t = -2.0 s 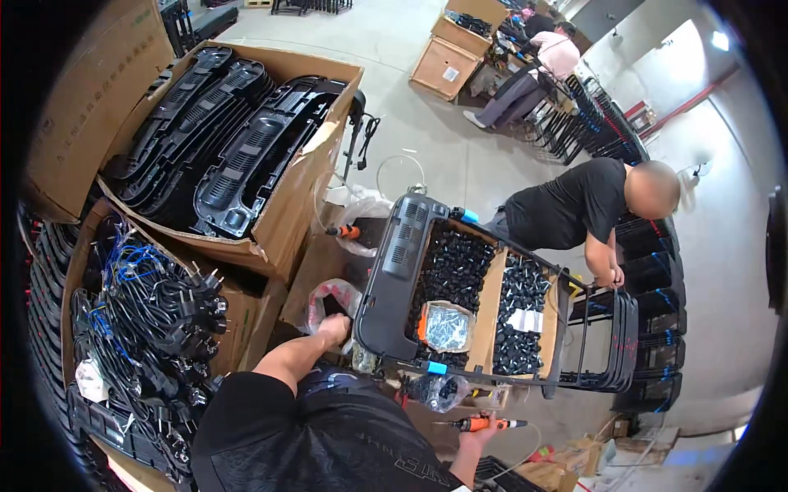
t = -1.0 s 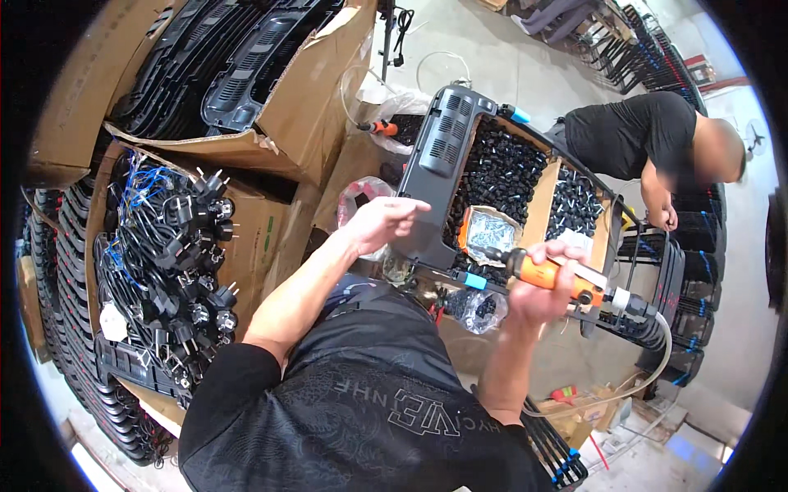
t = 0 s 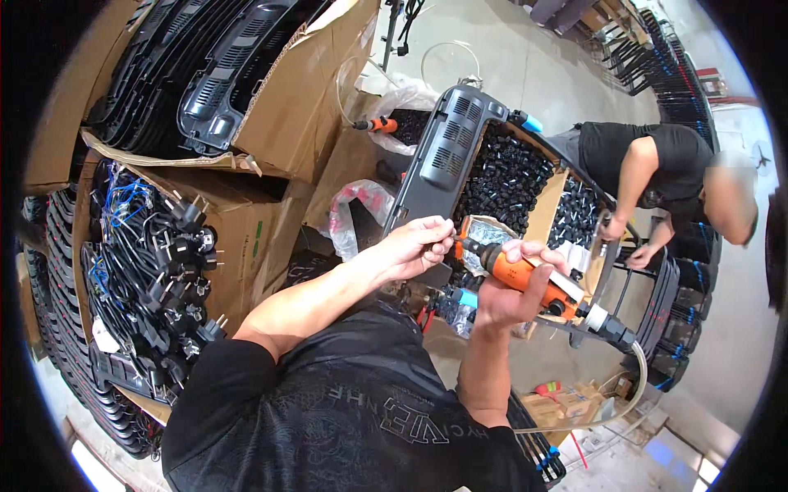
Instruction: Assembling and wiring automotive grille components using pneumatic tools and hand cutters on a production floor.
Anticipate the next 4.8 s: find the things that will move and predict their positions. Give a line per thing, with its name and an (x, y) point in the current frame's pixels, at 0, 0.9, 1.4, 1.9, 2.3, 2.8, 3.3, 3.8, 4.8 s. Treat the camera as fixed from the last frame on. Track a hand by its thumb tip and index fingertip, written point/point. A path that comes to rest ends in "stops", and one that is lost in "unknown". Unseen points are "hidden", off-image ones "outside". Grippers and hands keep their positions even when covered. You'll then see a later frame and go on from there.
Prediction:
orange pneumatic screwdriver: (537, 283) (472, 153) (461, 150) (516, 217) (549, 329) (534, 373) (534, 373) (518, 330) (518, 331)
left hand: (447, 221)/(448, 230) (417, 196)/(399, 190) (375, 185)/(384, 188) (391, 191)/(401, 198) (438, 251)/(444, 253) (449, 328)/(453, 322) (446, 324)/(452, 319) (411, 268)/(402, 277) (396, 253)/(373, 255)
right hand: (550, 269)/(547, 254) (453, 131)/(460, 129) (437, 134)/(448, 130) (510, 196)/(512, 187) (561, 320)/(555, 304) (549, 367)/(542, 353) (549, 366)/(541, 354) (520, 314)/(518, 308) (521, 315)/(521, 309)

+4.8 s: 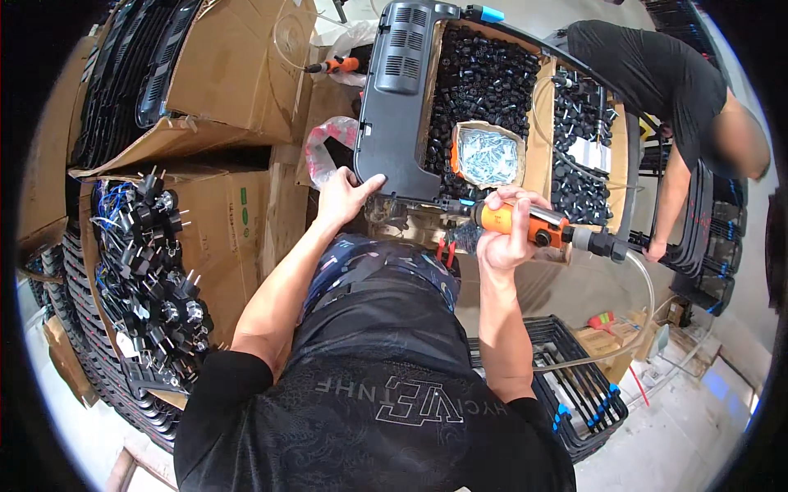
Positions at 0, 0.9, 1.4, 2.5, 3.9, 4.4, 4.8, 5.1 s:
orange pneumatic screwdriver: (527, 225) (532, 232) (541, 261) (550, 265) (474, 207) (473, 207) (473, 206) (500, 233)
left hand: (376, 177)/(356, 188) (341, 180)/(348, 186) (406, 198)/(416, 198) (424, 218)/(436, 218) (338, 179)/(350, 186) (373, 179)/(378, 179) (377, 189)/(383, 188) (385, 204)/(393, 202)
right hand: (524, 202)/(523, 196) (530, 209)/(530, 203) (553, 242)/(544, 225) (567, 253)/(550, 229) (447, 190)/(462, 182) (441, 189)/(456, 182) (440, 190)/(453, 182) (483, 208)/(483, 195)

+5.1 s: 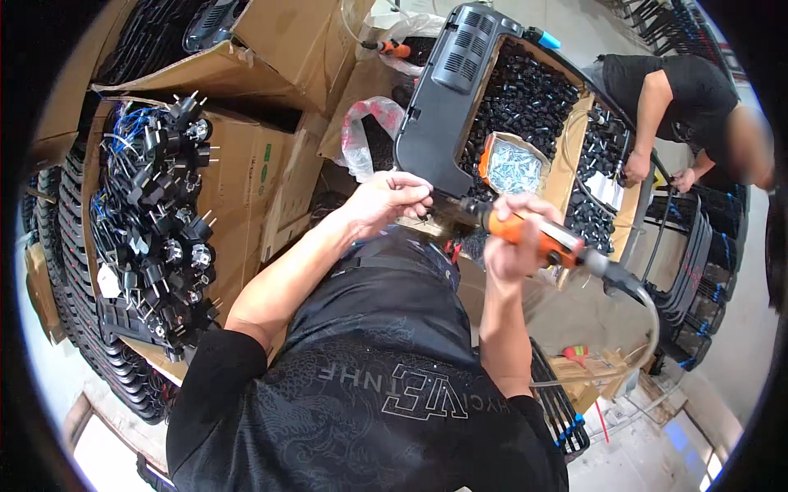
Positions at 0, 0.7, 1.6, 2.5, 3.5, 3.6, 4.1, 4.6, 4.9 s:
orange pneumatic screwdriver: (537, 236) (524, 223) (468, 197) (469, 186) (466, 131) (453, 124) (431, 118) (436, 116) (474, 125)
left hand: (423, 189)/(429, 190) (415, 178)/(425, 187) (372, 185)/(381, 183) (396, 188)/(404, 186) (378, 159)/(390, 165) (363, 162)/(376, 167) (362, 177)/(368, 174) (362, 164)/(371, 159) (375, 151)/(385, 151)
right hand: (526, 210)/(528, 199) (532, 205)/(518, 182) (435, 177)/(446, 170) (441, 169)/(449, 161) (450, 109)/(453, 101) (435, 105)/(441, 96) (396, 114)/(404, 102) (402, 108)/(410, 97) (450, 106)/(453, 95)

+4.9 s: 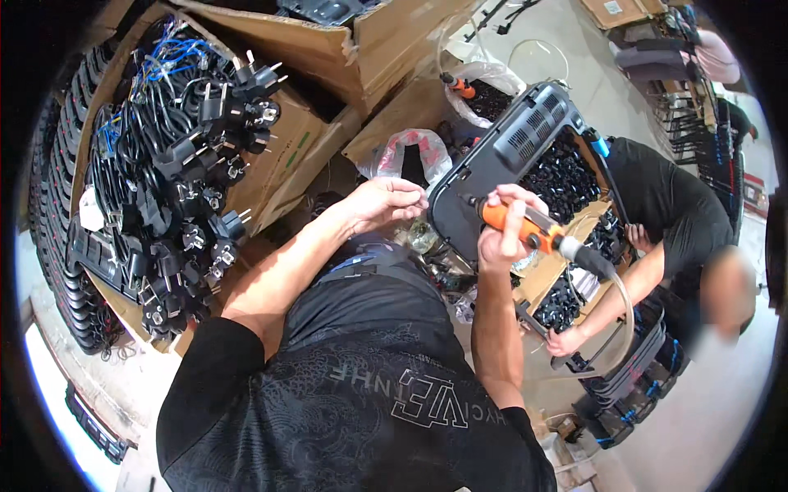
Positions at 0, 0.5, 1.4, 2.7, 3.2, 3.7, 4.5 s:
orange pneumatic screwdriver: (524, 226) (589, 300) (617, 223) (628, 130) (634, 164) (624, 194) (632, 138)
left hand: (417, 193)/(424, 195) (514, 207)/(515, 213) (551, 165)/(549, 172) (530, 124)/(530, 135) (535, 121)/(534, 127) (554, 140)/(553, 144) (537, 101)/(537, 112)
right hand: (512, 200)/(519, 191) (602, 301)/(601, 280) (631, 221)/(623, 207) (623, 109)/(625, 116) (635, 144)/(636, 147) (634, 188)/(626, 176) (633, 119)/(631, 119)

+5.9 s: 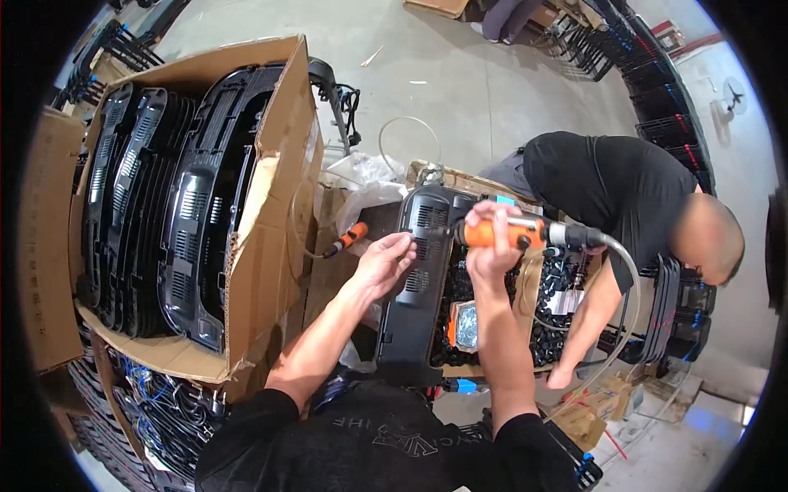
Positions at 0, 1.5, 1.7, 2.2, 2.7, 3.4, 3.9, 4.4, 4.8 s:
orange pneumatic screwdriver: (507, 232) (442, 203) (442, 202) (469, 307) (495, 362) (511, 423) (508, 446) (473, 474) (484, 458)
left hand: (403, 237)/(410, 238) (347, 254)/(358, 260) (353, 254)/(361, 259) (393, 284)/(400, 287) (426, 325)/(430, 328) (364, 317)/(368, 323) (386, 308)/(382, 300) (470, 310)/(465, 309) (457, 316)/(456, 311)
right hand: (495, 209)/(497, 203) (416, 188)/(423, 186) (417, 184)/(424, 182) (465, 288)/(462, 281) (505, 352)/(496, 340) (523, 416)/(517, 405) (514, 436)/(513, 431) (479, 461)/(483, 461) (489, 446)/(494, 446)

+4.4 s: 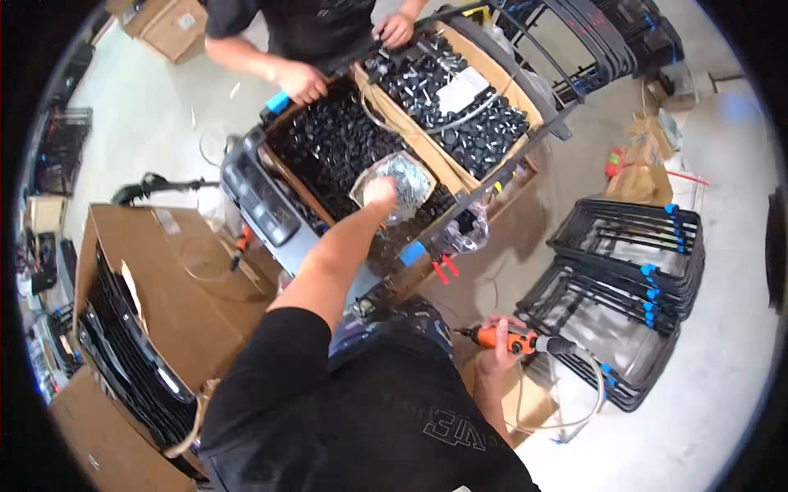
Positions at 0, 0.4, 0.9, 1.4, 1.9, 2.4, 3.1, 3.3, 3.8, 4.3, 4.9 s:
orange pneumatic screwdriver: (507, 339) (513, 311) (520, 300) (477, 251) (456, 242) (457, 224) (474, 216) (477, 223) (484, 222) (429, 215) (387, 215)
small bunch of silver bolts: hidden hidden hidden (438, 263) (419, 240) (424, 222) (440, 208) (446, 214) (452, 214) (392, 223) (353, 229)
small black rubber foot: hidden hidden hidden hidden hidden hidden hidden hidden (332, 160) (386, 204) (350, 221)
left hand: (391, 187)/(389, 190) (386, 203)/(384, 200) (382, 197)/(380, 199) (440, 264)/(439, 263) (410, 233)/(413, 234) (423, 222)/(424, 224) (398, 184)/(395, 176) (355, 171)/(343, 156) (344, 160)/(339, 156) (367, 198)/(373, 194) (338, 222)/(342, 216)
right hand: (502, 320)/(508, 316) (504, 294)/(511, 290) (509, 282)/(515, 280) (450, 263)/(459, 259) (424, 251)/(433, 244) (425, 232)/(434, 225) (443, 220)/(454, 215) (450, 224)/(460, 219) (454, 226)/(465, 219) (396, 231)/(406, 219) (356, 234)/(365, 222)

